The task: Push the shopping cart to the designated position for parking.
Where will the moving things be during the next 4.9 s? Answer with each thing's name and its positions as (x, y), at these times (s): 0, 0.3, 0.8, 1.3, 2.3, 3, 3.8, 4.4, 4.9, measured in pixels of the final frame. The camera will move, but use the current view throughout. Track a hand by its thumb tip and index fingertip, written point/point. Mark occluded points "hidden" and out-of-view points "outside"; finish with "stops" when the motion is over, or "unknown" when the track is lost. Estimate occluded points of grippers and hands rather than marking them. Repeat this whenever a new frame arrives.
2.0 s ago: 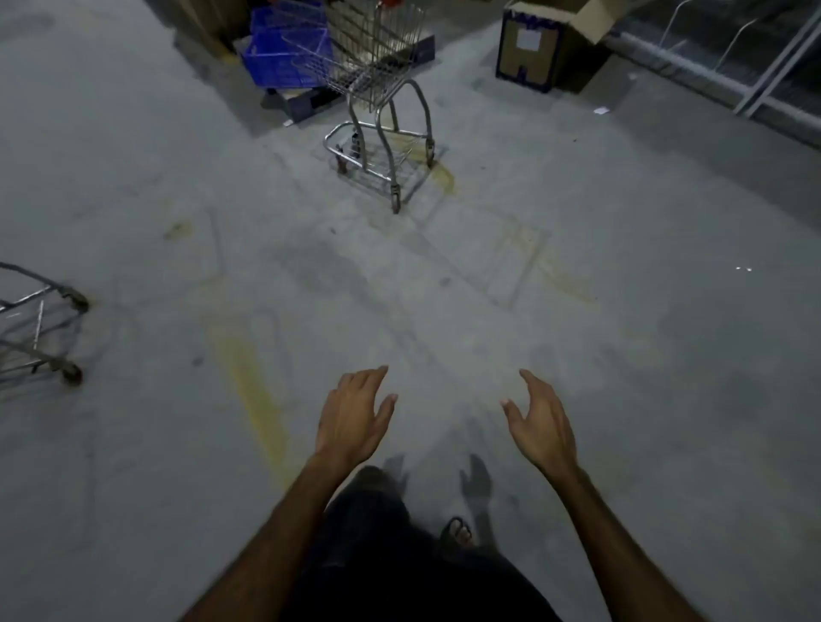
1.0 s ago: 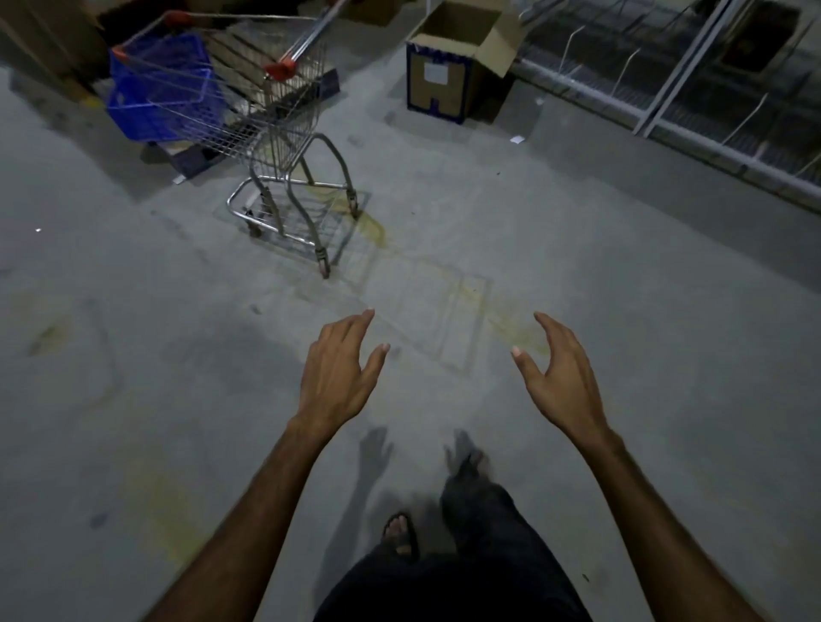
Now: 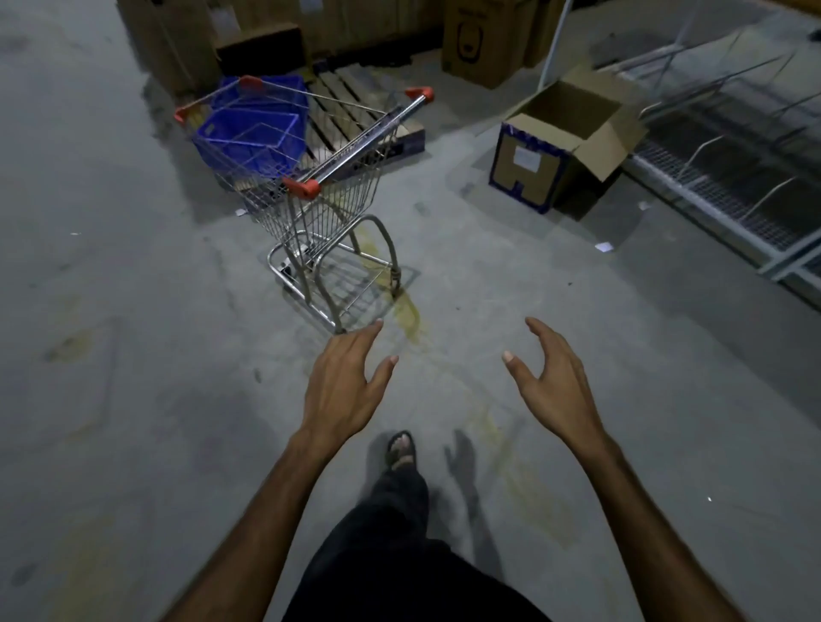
wire shopping cart with orange corners: (305, 190) (305, 190) (305, 190) (309, 181) (246, 232) (139, 372) outside outside outside
left hand: (391, 355)/(375, 326) (380, 253)/(369, 232) (345, 188)/(333, 169) (360, 145)/(343, 147) (315, 202)/(294, 242) (266, 302)/(268, 361) (244, 582)/outside outside outside
right hand: (508, 354)/(530, 320) (472, 251)/(491, 224) (411, 177)/(421, 153) (387, 113)/(387, 97) (352, 173)/(364, 164) (283, 252)/(284, 241) (222, 491)/(198, 459) outside outside

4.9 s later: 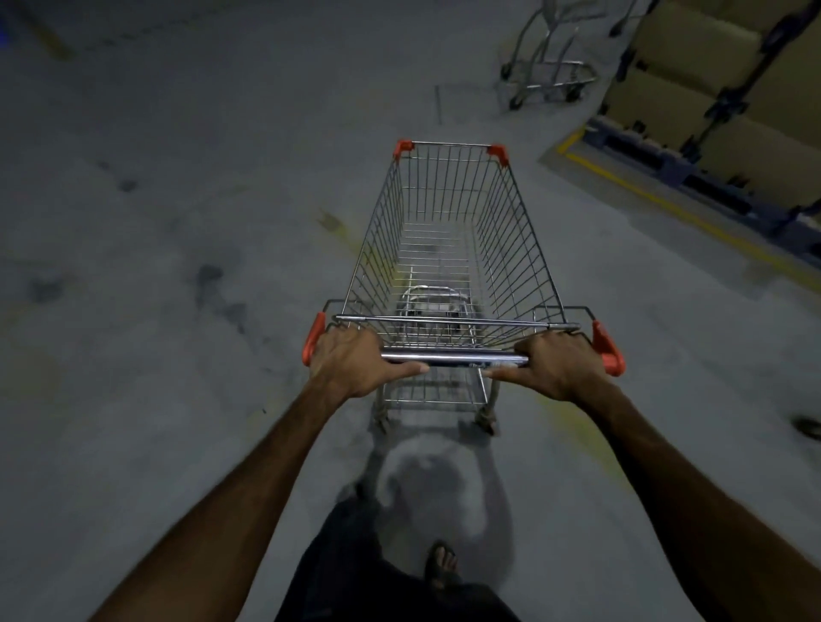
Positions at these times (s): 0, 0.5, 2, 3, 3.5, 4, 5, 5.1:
wire shopping cart with orange corners: (444, 263) (374, 162) outside outside outside outside outside outside
left hand: (426, 363)/(369, 371) (363, 236)/(319, 249) (333, 34)/(305, 56) outside outside outside outside outside
right hand: (484, 373)/(530, 371) (411, 243)/(450, 248) (365, 35)/(389, 50) outside outside outside outside outside

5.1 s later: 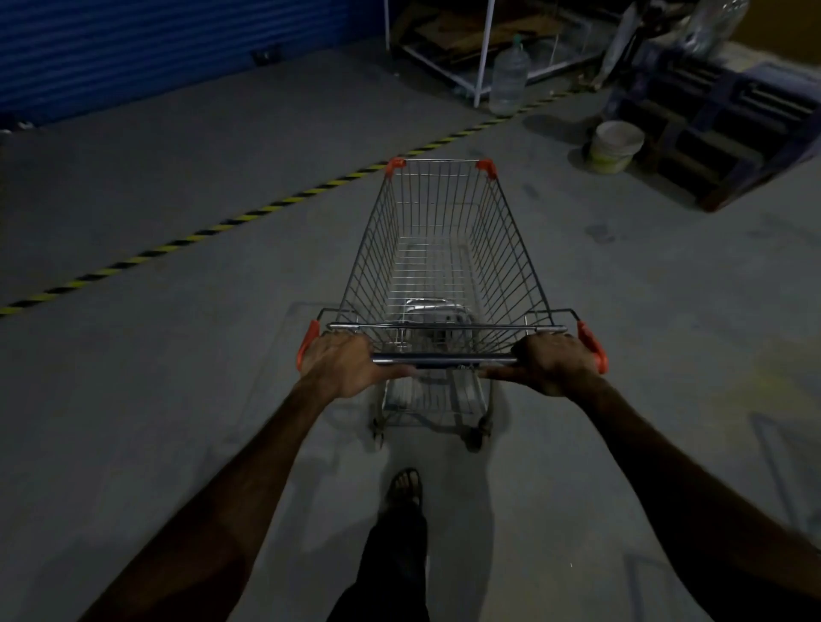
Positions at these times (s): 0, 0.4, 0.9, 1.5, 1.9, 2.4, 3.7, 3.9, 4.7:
wire shopping cart with orange corners: (439, 274) (441, 181) (457, 109) (465, 50) (458, 20) outside outside outside outside
left hand: (414, 369)/(363, 375) (422, 251)/(383, 266) (441, 161)/(406, 179) (452, 92)/(421, 112) (452, 55)/(425, 68) (452, 23)/(429, 44) outside outside outside
right hand: (481, 368)/(522, 372) (475, 254)/(517, 265) (482, 161)/(512, 173) (485, 86)/(510, 105) (481, 58)/(502, 68) (477, 29)/(497, 40) outside outside outside

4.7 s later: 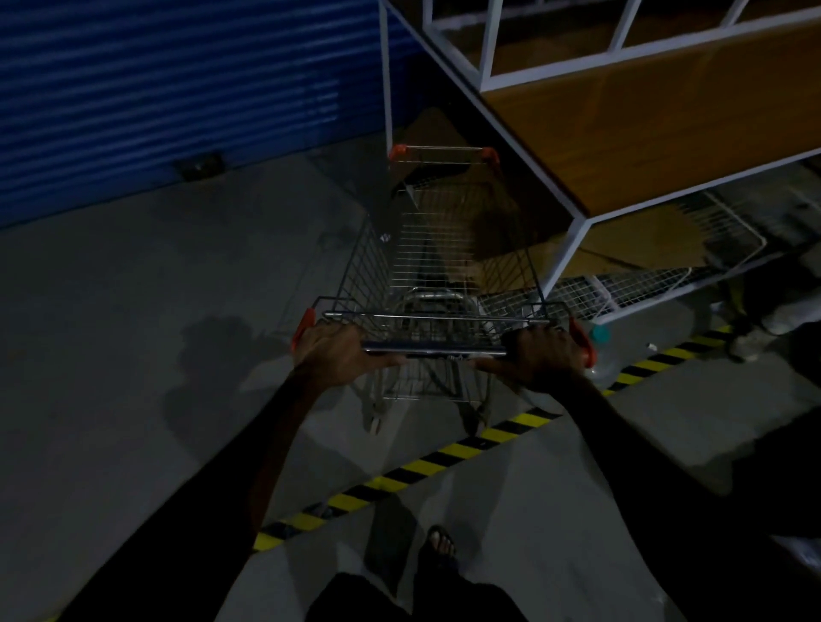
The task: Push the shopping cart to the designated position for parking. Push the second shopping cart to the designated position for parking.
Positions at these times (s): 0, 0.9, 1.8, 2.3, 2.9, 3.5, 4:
wire shopping cart with orange corners: (439, 262) (452, 276) (452, 276) hidden hidden hidden hidden
left hand: (406, 356)/(359, 358) (375, 384)/(375, 350) outside outside unknown
right hand: (472, 359)/(525, 365) (487, 393)/(518, 363) outside unknown

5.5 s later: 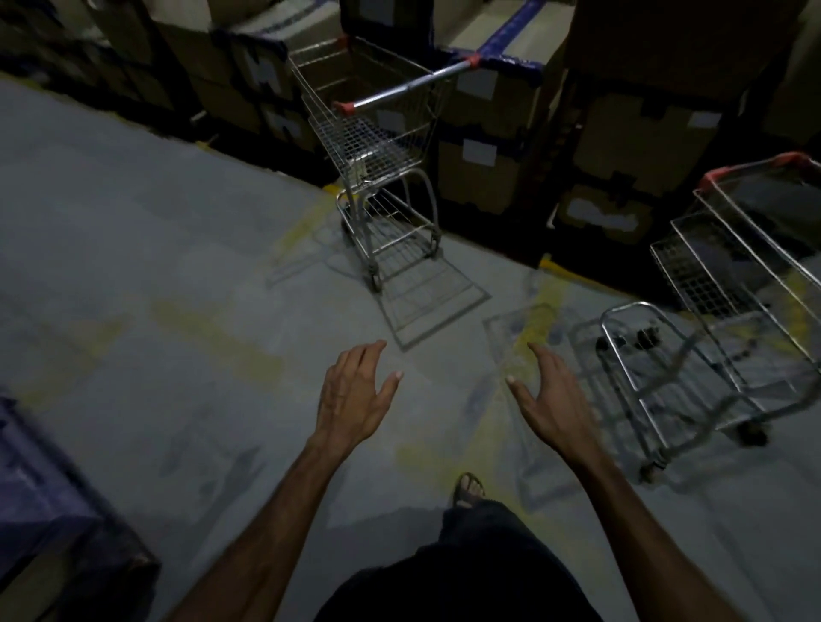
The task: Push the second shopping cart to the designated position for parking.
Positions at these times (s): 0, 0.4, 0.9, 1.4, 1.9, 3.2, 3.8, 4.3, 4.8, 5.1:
wire shopping cart with one orange front corner: (378, 141) (378, 141) (378, 141) (378, 141) (390, 43) (340, 87) (354, 155) (405, 239) (466, 359) (467, 446)
left hand: (396, 371)/(380, 345) (418, 266)/(398, 255) (421, 162)/(408, 154) (407, 105)/(396, 93) (400, 82)/(387, 92) (380, 122)/(372, 155) (417, 172)/(432, 199) (465, 237)/(486, 275) (511, 311)/(543, 350) (511, 365)/(545, 416)
right hand: (510, 377)/(533, 345) (509, 258)/(524, 234) (494, 155)/(507, 138) (465, 97)/(476, 84) (440, 66)/(439, 64) (403, 100)/(408, 105) (398, 144)/(382, 146) (418, 200)/(397, 197) (448, 276)/(411, 303) (441, 335)/(399, 351)

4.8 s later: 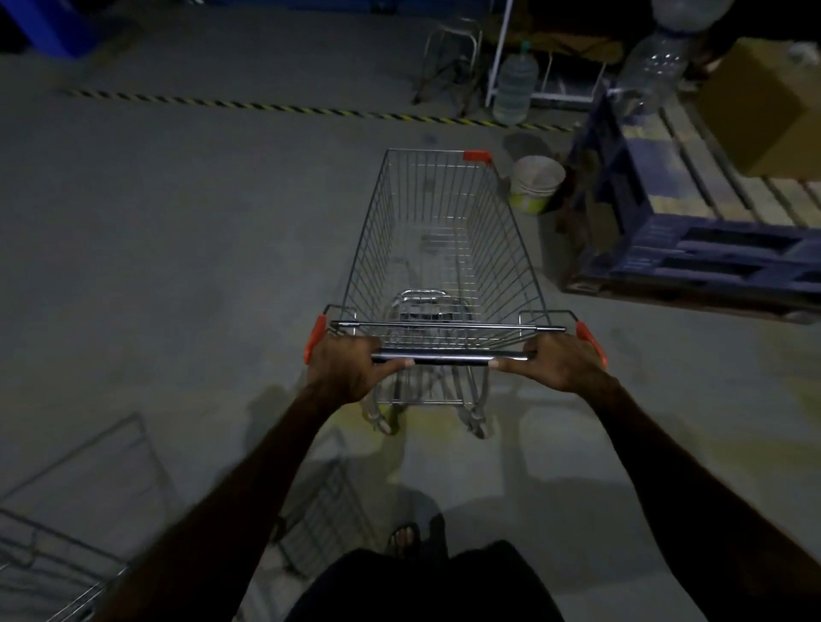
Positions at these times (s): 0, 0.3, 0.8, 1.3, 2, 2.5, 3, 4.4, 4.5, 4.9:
wire shopping cart with one orange front corner: (434, 265) (413, 233) (409, 170) (408, 119) (398, 70) (398, 35) (394, 11) outside outside outside
left hand: (412, 360)/(369, 361) (396, 307)/(356, 316) (393, 209)/(362, 226) (390, 144)/(361, 159) (382, 72)/(359, 94) (384, 34)/(364, 58) (384, 9)/(362, 22) outside outside outside
right hand: (490, 358)/(513, 357) (463, 299)/(492, 311) (448, 200)/(472, 220) (435, 130)/(451, 147) (416, 67)/(425, 78) (416, 24)/(427, 45) (412, 0)/(421, 19) outside outside outside

